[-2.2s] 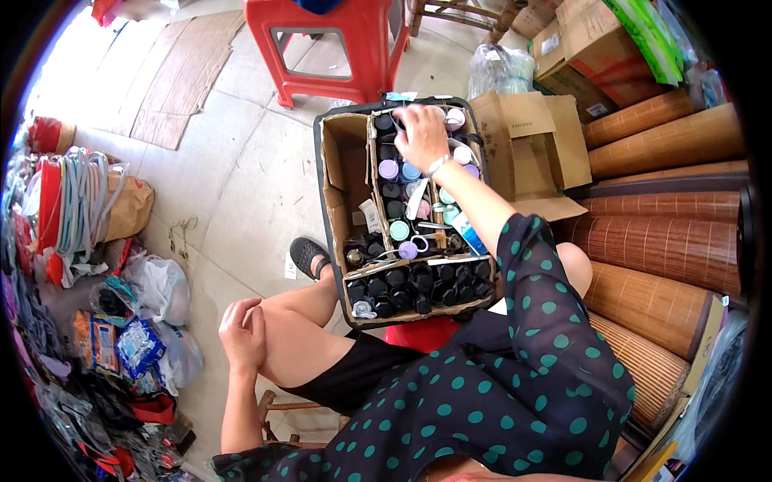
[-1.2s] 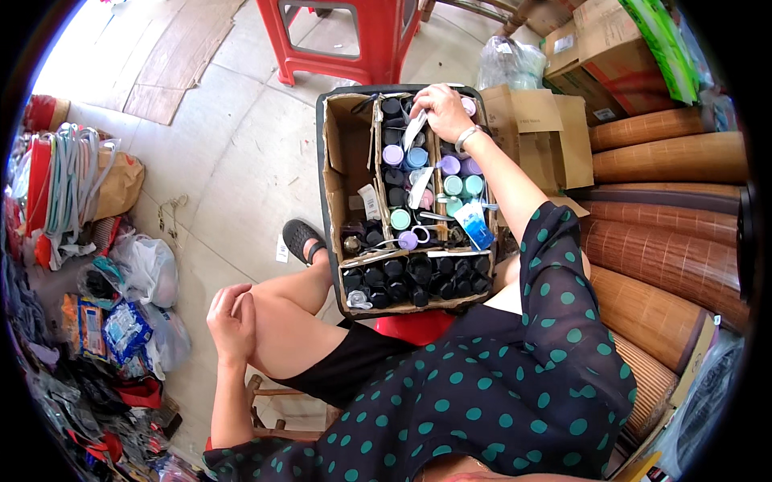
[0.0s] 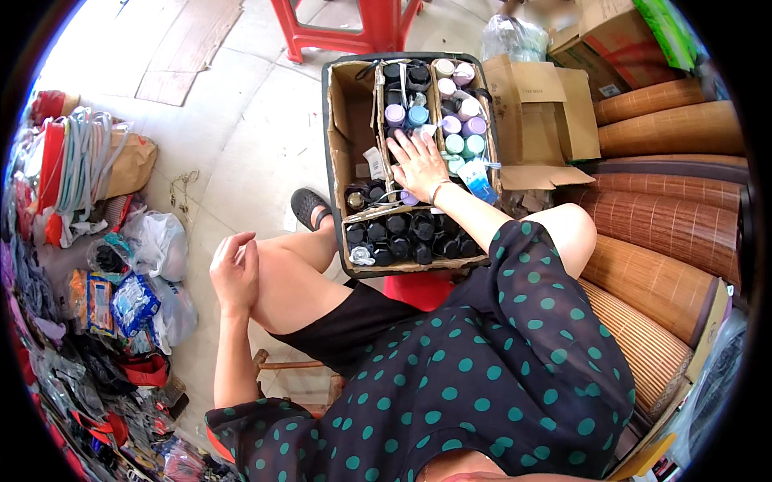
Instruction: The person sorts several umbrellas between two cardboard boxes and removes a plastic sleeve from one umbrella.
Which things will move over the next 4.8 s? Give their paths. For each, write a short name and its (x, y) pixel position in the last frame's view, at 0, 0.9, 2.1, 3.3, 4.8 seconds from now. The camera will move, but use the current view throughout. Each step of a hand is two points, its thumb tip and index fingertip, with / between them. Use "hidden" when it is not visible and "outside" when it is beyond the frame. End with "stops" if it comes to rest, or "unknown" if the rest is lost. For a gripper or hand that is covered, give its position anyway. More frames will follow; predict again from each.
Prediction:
left hand: (250, 241)/(250, 236) (281, 277)/(284, 263) (347, 396)/(326, 371) (230, 437)/(239, 425) outside
right hand: (395, 167)/(388, 139) (550, 239)/(545, 219) (550, 311)/(549, 294) (91, 336)/(93, 330) (150, 448)/(151, 444)

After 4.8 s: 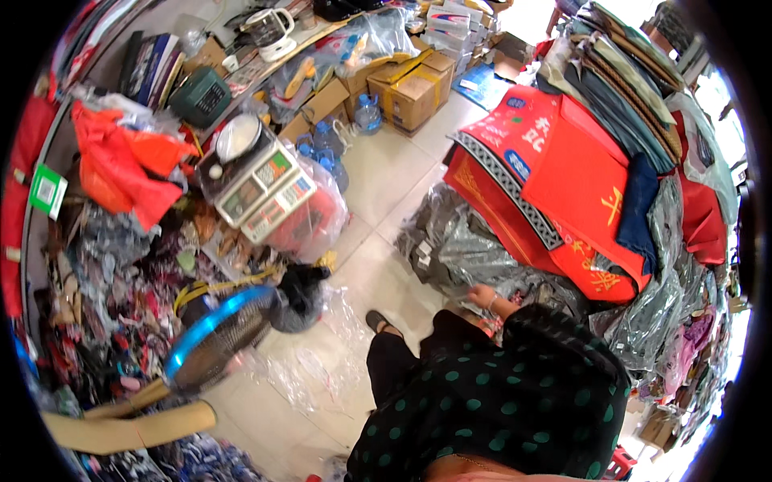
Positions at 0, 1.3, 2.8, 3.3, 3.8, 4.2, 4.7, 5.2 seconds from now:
wrapped bundle of green plastic bags: hidden (548, 139) (548, 139) (548, 139) (550, 128) (547, 133) (545, 123) (560, 73)
white plastic bag with red contents: hidden (546, 40) (567, 77) (569, 75) (567, 80) (567, 80) (567, 80) hidden
left hand: (370, 398)/(366, 396) (391, 69)/(391, 71) (553, 76)/(549, 74) (567, 79)/(569, 74) (559, 81)/(565, 78) (547, 85)/(552, 88) (532, 63)/(536, 65) (544, 47)/(546, 48)
right hand: (474, 296)/(474, 292) (475, 155)/(475, 160) (555, 85)/(565, 86) (555, 82)/(564, 84) (575, 102)/(581, 108) (559, 125)/(560, 138) (537, 115)/(539, 118) (569, 69)/(571, 71)

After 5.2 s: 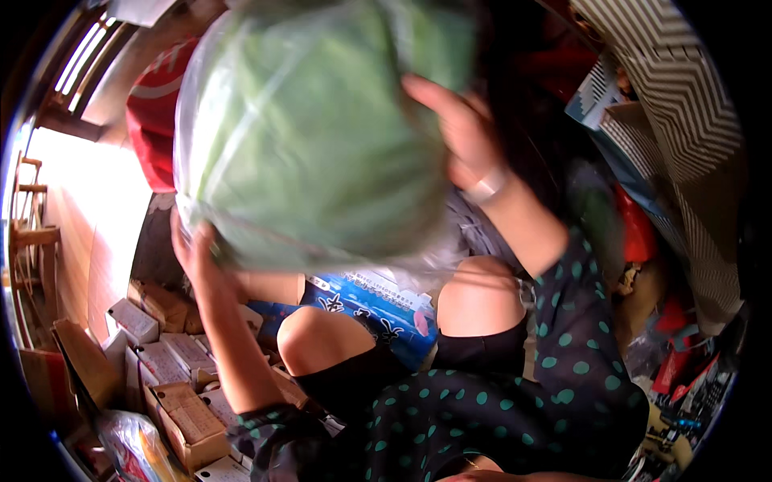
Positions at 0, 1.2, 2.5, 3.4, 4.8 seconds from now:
wrapped bundle of green plastic bags: (320, 133) (266, 174) stops
wrapped bundle of blue printed plastic bags: hidden (465, 150) (344, 82) (379, 116) (379, 116)
left hand: (208, 224)/(187, 199) (413, 227)/(399, 206) (305, 125)/(261, 135) (261, 189)/(235, 166) (445, 245)/(446, 234)
right hand: (411, 90)/(397, 79) (529, 153)/(547, 171) (357, 115)/(357, 81) (492, 231)/(508, 220) (481, 234)/(504, 227)

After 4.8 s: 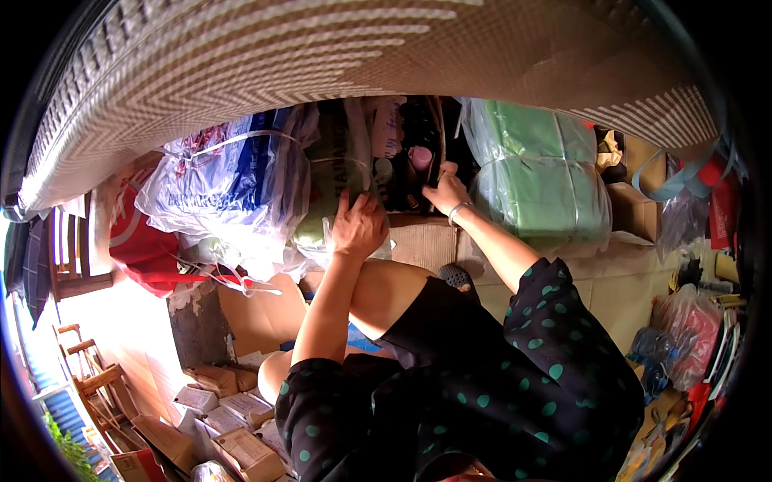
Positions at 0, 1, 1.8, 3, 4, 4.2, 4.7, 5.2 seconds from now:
open cardboard box of umbrellas: (407, 157) (406, 155) (403, 160) (405, 178) (412, 188) (410, 202) (422, 190) (422, 192)
left hand: (380, 223)/(376, 212) (389, 212)/(385, 204) (382, 214)/(378, 209) (372, 213)/(368, 206) (378, 153)/(366, 134) (384, 149)/(373, 132) (398, 144)/(390, 130) (390, 145)/(386, 132)
right hand: (423, 189)/(445, 169) (422, 188)/(427, 186) (437, 188)/(438, 177) (422, 182)/(432, 188) (424, 188)/(433, 192) (428, 192)/(435, 197) stops

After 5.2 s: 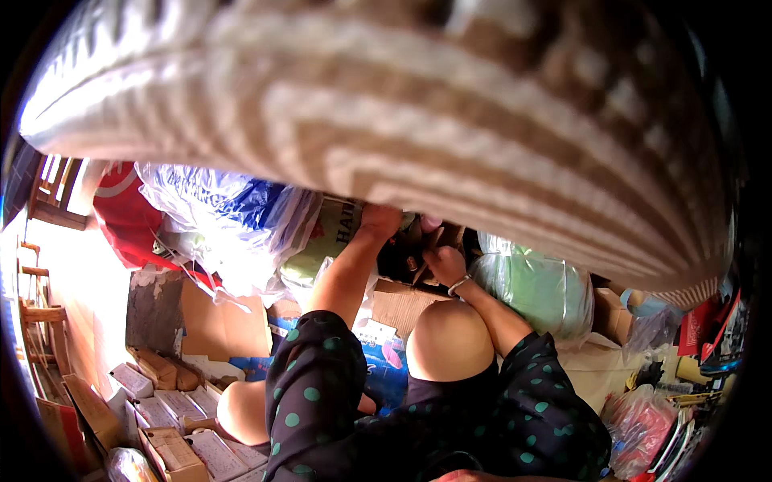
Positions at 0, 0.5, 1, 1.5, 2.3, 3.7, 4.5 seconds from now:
open cardboard box of umbrellas: (416, 255) (410, 261) (429, 265) (326, 303) (295, 324) (302, 319) (293, 316)
wrapped bundle of green plastic bags: (533, 284) (533, 284) (533, 284) (533, 284) (533, 284) (557, 262) (544, 269)
left hand: (401, 201)/(400, 187) (406, 187)/(405, 170) (365, 181)/(363, 169) (245, 287)/(248, 274) (217, 308)/(228, 298) (207, 319)/(221, 307) (205, 321)/(220, 310)
right hand: (423, 254)/(432, 263) (436, 246)/(440, 244) (479, 267)/(508, 273) (360, 422)/(391, 428) (319, 458)/(335, 457) (541, 268)/(548, 270) (533, 267)/(538, 266)

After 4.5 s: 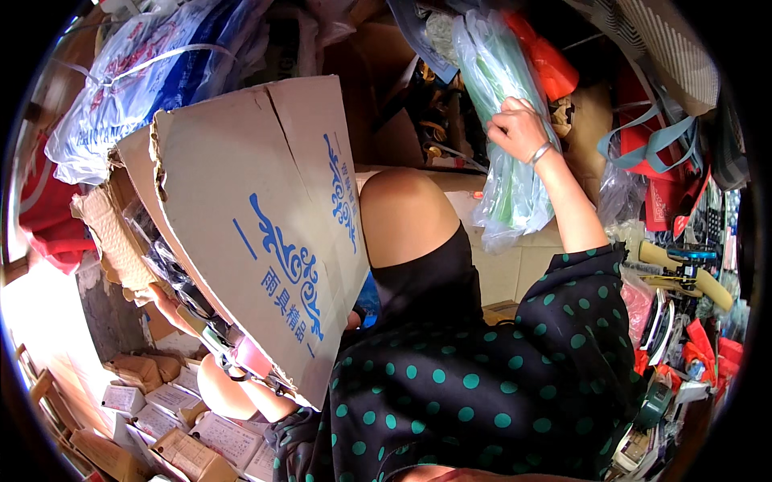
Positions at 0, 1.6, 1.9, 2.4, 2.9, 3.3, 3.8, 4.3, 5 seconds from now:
open cardboard box of umbrellas: (241, 241) (313, 208) (349, 292) outside (663, 455) (708, 343) (703, 294) (688, 286) (706, 211)
wrapped bundle of green plastic bags: (507, 127) (464, 82) hidden hidden hidden hidden hidden hidden hidden
left hand: (152, 285)/(164, 266) (199, 230)/(206, 215) (209, 353)/(218, 311) unknown
right hand: (493, 127)/(497, 128) (388, 95)/(360, 116) (388, 109)/(358, 142) (578, 191)/(515, 241) (686, 300)/(682, 297) (670, 320)/(675, 307) (663, 329)/(671, 311) (653, 329)/(658, 314) (694, 225)/(695, 220)

